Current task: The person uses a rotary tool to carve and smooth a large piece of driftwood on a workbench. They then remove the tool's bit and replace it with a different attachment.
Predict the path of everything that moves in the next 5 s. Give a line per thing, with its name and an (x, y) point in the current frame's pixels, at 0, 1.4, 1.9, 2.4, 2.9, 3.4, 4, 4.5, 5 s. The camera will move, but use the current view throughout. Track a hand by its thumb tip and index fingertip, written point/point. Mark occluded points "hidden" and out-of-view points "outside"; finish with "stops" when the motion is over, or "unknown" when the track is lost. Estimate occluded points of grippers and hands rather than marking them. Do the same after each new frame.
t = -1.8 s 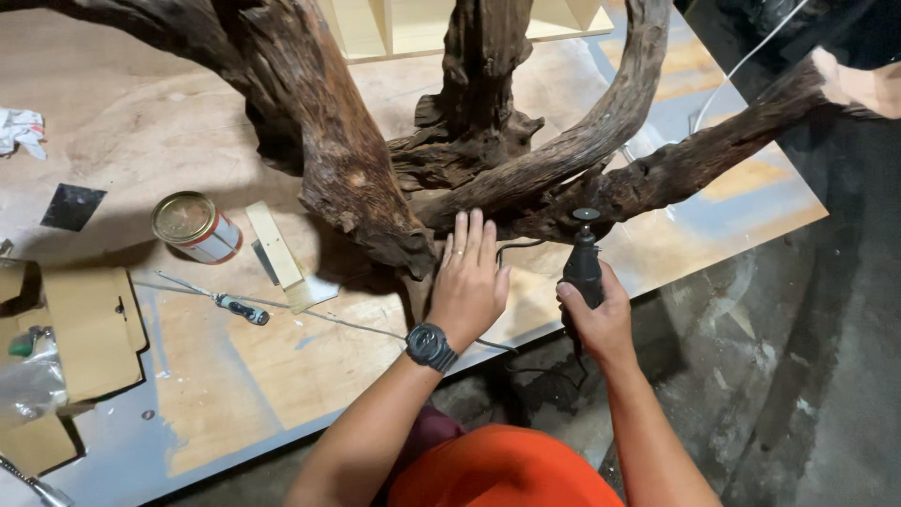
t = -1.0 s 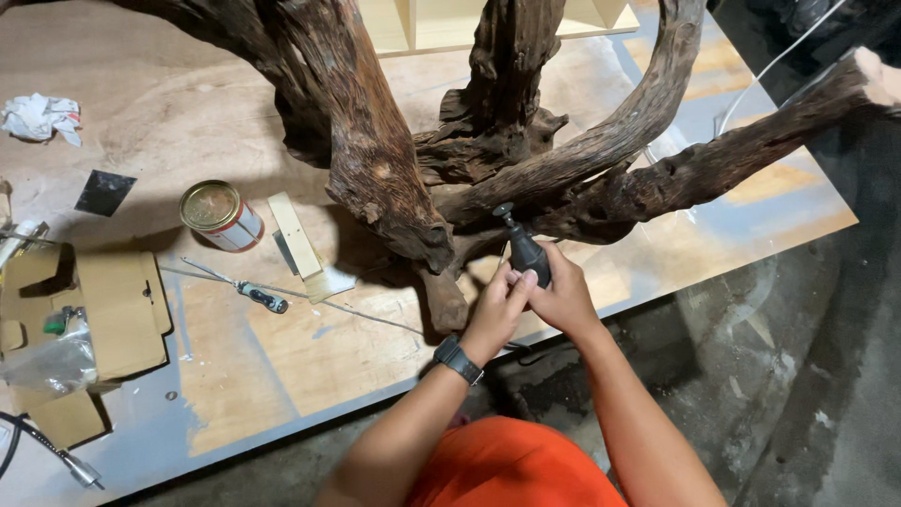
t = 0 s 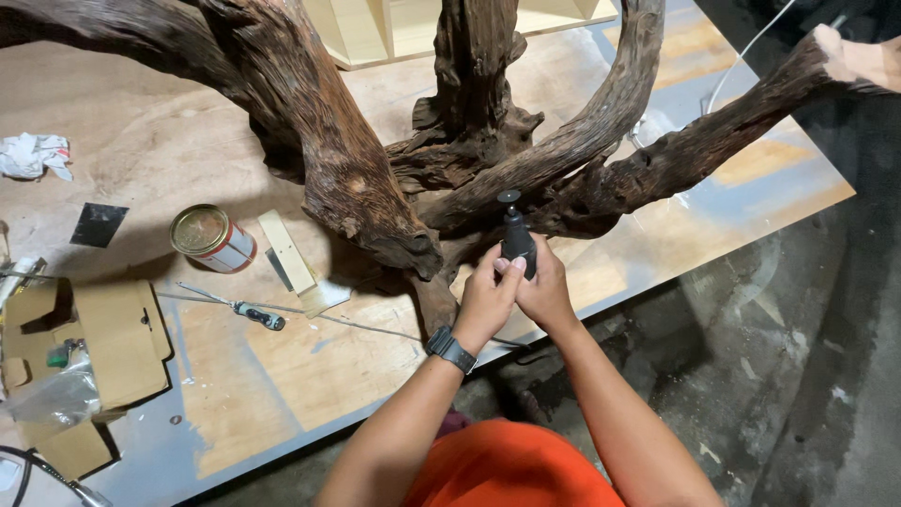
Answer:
black corded rotary tool: (518, 248) (522, 241) (523, 242) (561, 223) (549, 228) (547, 223) (549, 225) (541, 227) (539, 226)
small dark cutting disc: (508, 196) (506, 191) (505, 190) (533, 178) (509, 194) (506, 189) (506, 192) (497, 195) (494, 195)
left hand: (520, 259)/(512, 242) (526, 252)/(511, 237) (528, 250)/(508, 236) (568, 236)/(548, 228) (552, 241)/(552, 238) (553, 238)/(552, 230) (551, 241)/(551, 234) (547, 240)/(549, 236) (539, 238)/(542, 243)
right hand: (502, 262)/(515, 241) (506, 258)/(520, 233) (508, 258)/(520, 232) (545, 237)/(560, 208) (550, 247)/(550, 216) (551, 243)/(549, 209) (550, 245)/(548, 210) (546, 246)/(544, 213) (542, 244)/(544, 211)

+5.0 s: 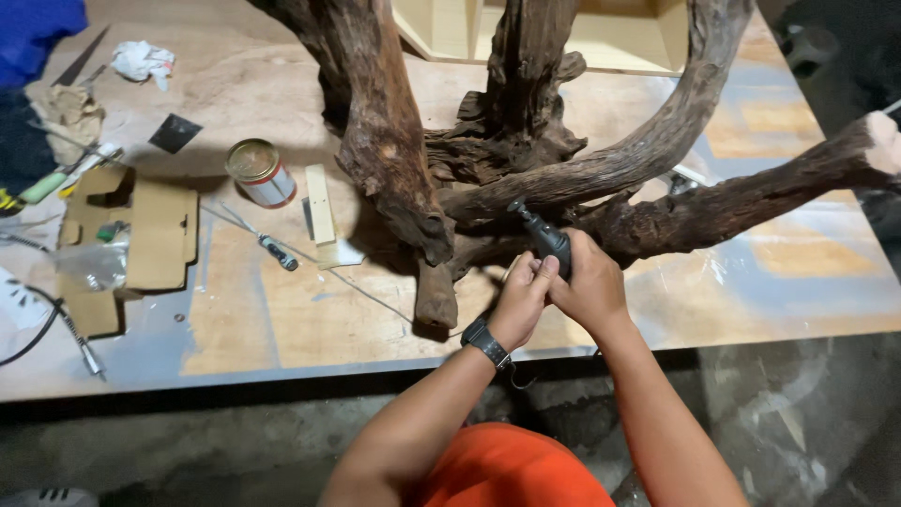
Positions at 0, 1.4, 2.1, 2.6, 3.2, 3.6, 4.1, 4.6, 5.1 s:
black corded rotary tool: (550, 246) (510, 250) (492, 305) (459, 319) (415, 355) (375, 292) (366, 257) (368, 250) (367, 249)
small dark cutting disc: (517, 204) (473, 219) (478, 251) (464, 259) (459, 304) (426, 263) (415, 218) stops
left hand: (548, 258)/(550, 264) (511, 256)/(512, 274) (469, 316)/(470, 308) (420, 226)/(392, 215) (373, 276)/(389, 273) (361, 287)/(385, 281) (352, 253)/(381, 240) (349, 249)/(379, 237) (348, 248)/(379, 236)
right hand: (547, 264)/(558, 232) (511, 268)/(516, 245) (476, 310)/(484, 315) (441, 318)/(446, 326) (397, 354)/(406, 347) (372, 282)/(379, 283) (359, 247)/(384, 244) stops

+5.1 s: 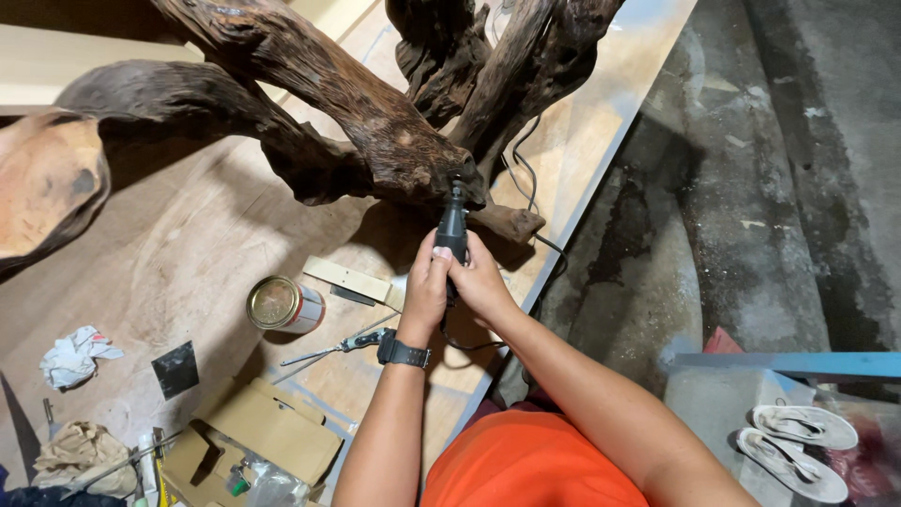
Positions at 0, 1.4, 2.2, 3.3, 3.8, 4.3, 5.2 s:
left hand: (447, 247)/(446, 223) (442, 256)/(442, 229) (439, 257)/(441, 232) stops

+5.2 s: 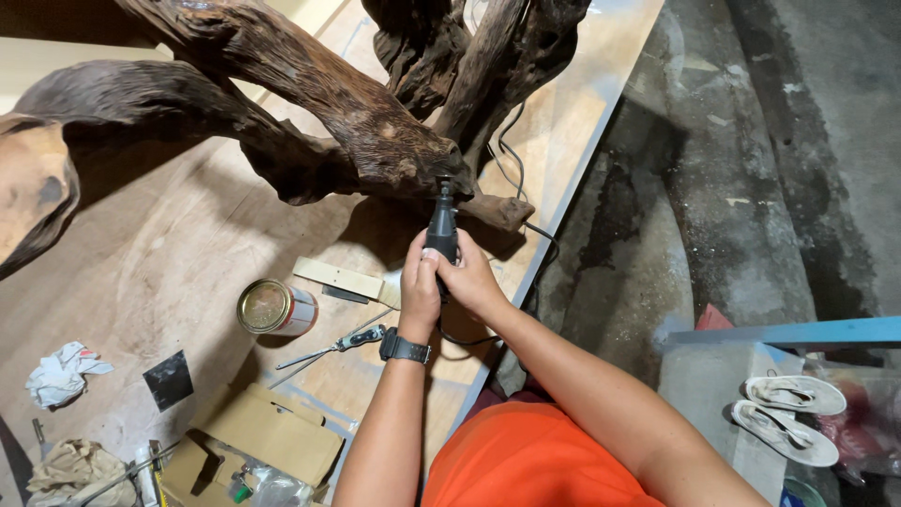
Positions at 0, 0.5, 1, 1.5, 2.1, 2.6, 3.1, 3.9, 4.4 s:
black corded rotary tool: (441, 239) (439, 238) (441, 238) (439, 239) (451, 251) (489, 278) (602, 286) (585, 304) (565, 304)
small dark cutting disc: (445, 177) (442, 175) (444, 175) (442, 175) (457, 191) (469, 267) stops
left hand: (431, 253)/(433, 226) (428, 252)/(428, 225) (430, 251)/(432, 224) (428, 252)/(430, 226) (440, 264)/(443, 236) (474, 287)/(477, 261) (462, 323)/(456, 312) (573, 344)/(552, 303) (588, 334)/(560, 289)
right hand: (432, 252)/(438, 230) (428, 252)/(434, 230) (431, 251)/(436, 230) (430, 253)/(436, 230) (439, 263)/(449, 242) (479, 286)/(488, 259) (579, 282)/(587, 276) (569, 324)/(572, 294) (558, 330)/(558, 293)

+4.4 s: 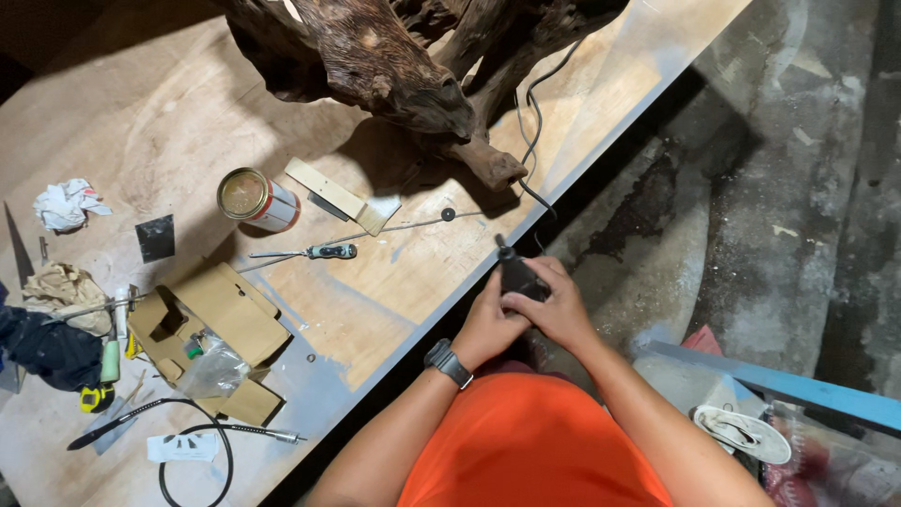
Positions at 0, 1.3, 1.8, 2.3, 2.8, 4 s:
black corded rotary tool: (520, 277) (464, 270) (459, 277) (458, 278) (432, 285) (401, 282)
left hand: (529, 312)/(520, 261) (466, 249)/(475, 258) (473, 261)/(480, 270) (470, 268)/(472, 273) (443, 271)/(440, 279) (428, 287)/(416, 285)
right hand: (504, 300)/(518, 265) (487, 282)/(484, 278) (487, 288)/(488, 282) (486, 288)/(484, 284) (470, 253)/(469, 253) (461, 216)/(459, 216)

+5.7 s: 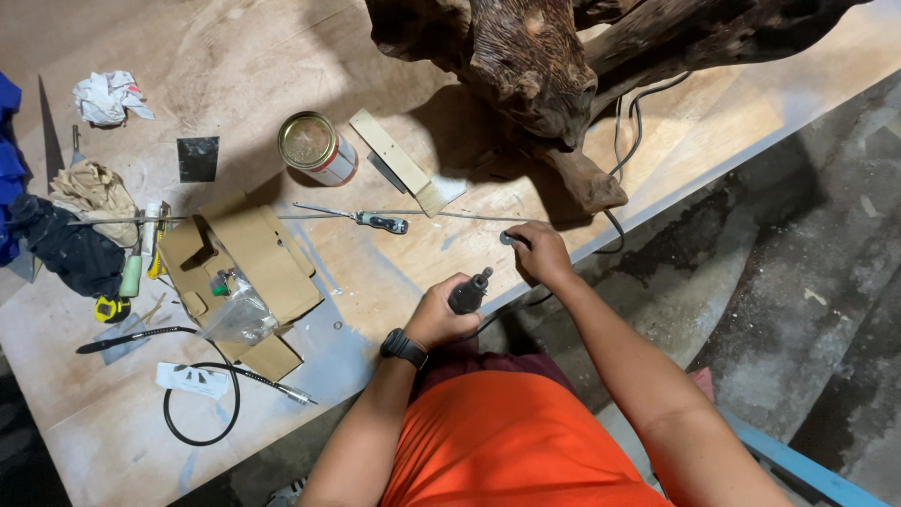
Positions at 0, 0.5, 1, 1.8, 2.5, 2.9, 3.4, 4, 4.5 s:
black corded rotary tool: (467, 294) (456, 296) (442, 314) (448, 330) (459, 333) (457, 332) (458, 327) (460, 324) (454, 329)
small dark cutting disc: (507, 238) (505, 238) (495, 248) (477, 268) (479, 316) (473, 327) (476, 324) (483, 328) (500, 307)
left hand: (480, 320)/(479, 294) (476, 316)/(466, 297) (462, 327)/(447, 321) (463, 350)/(456, 324) (467, 352)/(470, 318) (468, 349)/(473, 320) (465, 346)/(469, 317) stops
right hand: (514, 244)/(506, 233) (506, 242)/(507, 225) (512, 239)/(513, 237) (490, 268)/(483, 250) (483, 316)/(479, 304) (486, 322)/(482, 313) (494, 315)/(485, 304) (495, 320)/(491, 305) (508, 292)/(500, 280)

